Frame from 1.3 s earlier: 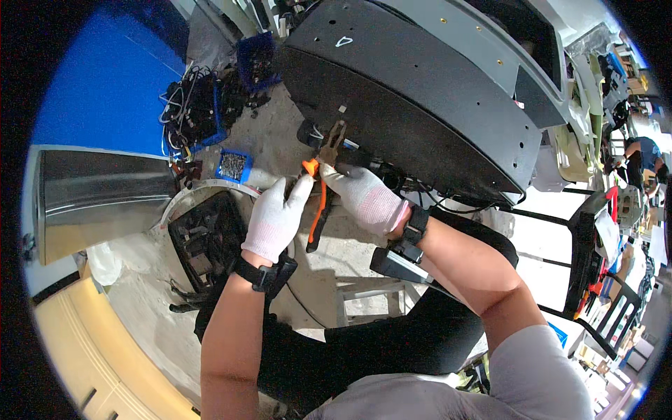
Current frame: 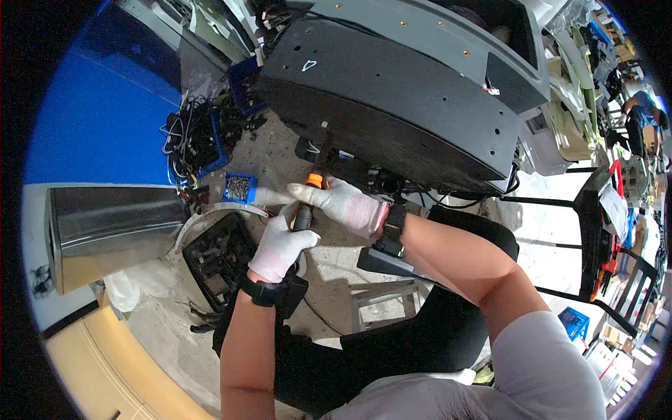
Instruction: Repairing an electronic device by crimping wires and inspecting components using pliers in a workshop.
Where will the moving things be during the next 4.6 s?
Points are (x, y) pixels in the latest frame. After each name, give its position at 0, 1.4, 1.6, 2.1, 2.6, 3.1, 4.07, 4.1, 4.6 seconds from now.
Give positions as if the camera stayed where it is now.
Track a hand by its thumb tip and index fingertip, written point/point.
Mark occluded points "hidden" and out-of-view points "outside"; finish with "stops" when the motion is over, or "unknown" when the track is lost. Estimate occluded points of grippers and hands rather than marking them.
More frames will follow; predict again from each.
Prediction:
left hand: (314, 235)/(313, 223) (302, 239)/(301, 226) (287, 255)/(298, 237) (328, 243)/(289, 209) (305, 238)/(306, 219) (282, 223)/(296, 217) (294, 233)/(302, 225) (290, 233)/(302, 223) (318, 238)/(284, 213)
right hand: (291, 189)/(297, 197) (293, 189)/(307, 202) (294, 183)/(286, 194) (297, 184)/(303, 201) (292, 183)/(300, 201) (293, 182)/(287, 187) (297, 176)/(292, 186) (298, 174)/(290, 184) (292, 183)/(296, 197)

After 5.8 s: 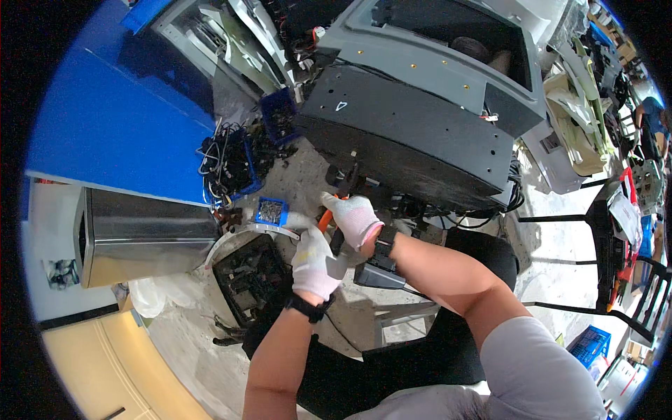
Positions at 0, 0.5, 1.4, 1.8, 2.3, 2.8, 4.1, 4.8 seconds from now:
left hand: (348, 248)/(316, 229) (328, 236)/(342, 232) (326, 238)/(334, 236) (343, 233)/(325, 228) (332, 243)/(332, 237) (346, 231)/(329, 233) (330, 243)/(331, 236) (333, 243)/(311, 224)

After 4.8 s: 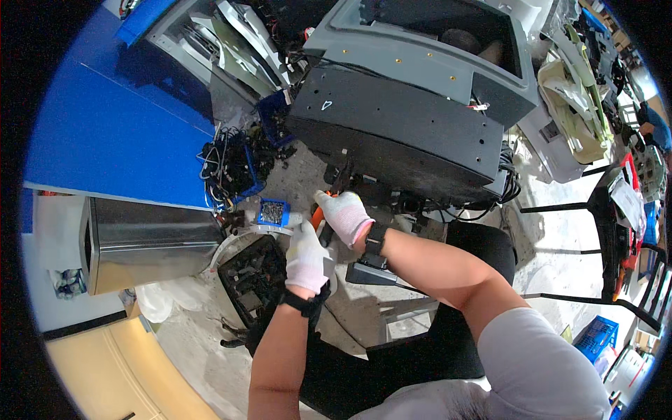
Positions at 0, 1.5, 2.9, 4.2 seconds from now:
orange and black handled pliers: (330, 199) (333, 207) (345, 199) (330, 205)
left hand: (331, 241)/(309, 223) (318, 213)/(327, 219) (328, 216)/(325, 224) (329, 248)/(317, 236)
right hand: (316, 197)/(316, 206) (324, 193)/(320, 206) (329, 198)/(332, 207) (305, 206)/(322, 204)

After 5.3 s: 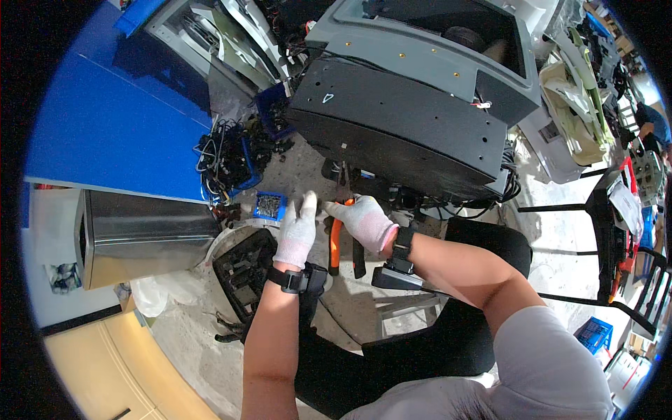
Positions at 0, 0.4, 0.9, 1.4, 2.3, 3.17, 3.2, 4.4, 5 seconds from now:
orange and black handled pliers: (344, 213) (359, 238) (376, 255) (369, 285) (350, 209) (333, 197) (333, 197) (327, 193) (325, 190)
left hand: (312, 195)/(312, 198) (334, 185)/(343, 186) (352, 209)/(357, 211) (233, 213)/(235, 207) (341, 231)/(336, 234) (320, 212)/(312, 222) (320, 212)/(312, 222) (335, 252)/(291, 201) (330, 239)/(291, 199)
right hand: (328, 206)/(336, 217) (338, 237)/(340, 241) (361, 260)/(361, 258) (361, 296)/(365, 284) (337, 213)/(344, 207) (325, 203)/(331, 206) (324, 203)/(330, 206) (319, 196)/(324, 201) (317, 193)/(326, 206)

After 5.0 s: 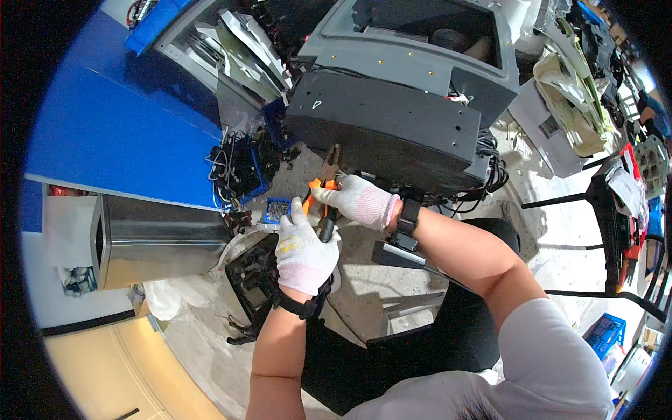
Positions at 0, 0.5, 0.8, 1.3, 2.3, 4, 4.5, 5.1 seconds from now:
left hand: (330, 234)/(293, 199) (330, 230)/(309, 199) (326, 233)/(321, 216) (294, 222)/(332, 222) (313, 235)/(318, 228) (317, 223)/(314, 219) (318, 233)/(324, 230) (340, 238)/(316, 221)
right hand: (315, 191)/(326, 204) (311, 205)/(318, 208) (314, 191)/(314, 200) (305, 184)/(299, 192) (302, 186)/(314, 189) (310, 178)/(313, 196) (310, 181)/(307, 192) (309, 185)/(318, 201)

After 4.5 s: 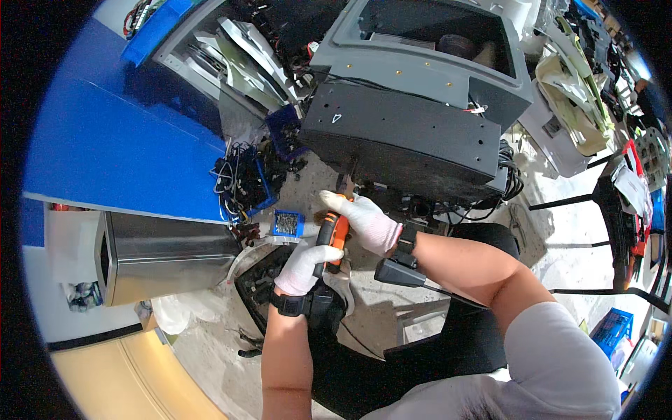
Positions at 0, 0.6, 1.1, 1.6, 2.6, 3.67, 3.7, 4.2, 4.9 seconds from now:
orange and black handled pliers: (338, 213) (342, 206) (346, 210) (339, 207) (337, 211) (340, 210) (340, 210) (325, 207) (340, 210)
left hand: (336, 250)/(342, 246) (357, 253)/(332, 236) (331, 257)/(352, 249) (348, 244)/(336, 236) (310, 224)/(331, 232) (317, 228)/(329, 220) (316, 225)/(328, 217) (334, 252)/(302, 224) (325, 225)/(332, 218)
right hand: (325, 197)/(321, 207) (324, 200)/(333, 216) (331, 199)/(324, 207) (322, 205)/(332, 217) (318, 205)/(321, 216) (323, 205)/(320, 214) (322, 204)/(320, 214) (308, 202)/(321, 213) (322, 206)/(322, 214)

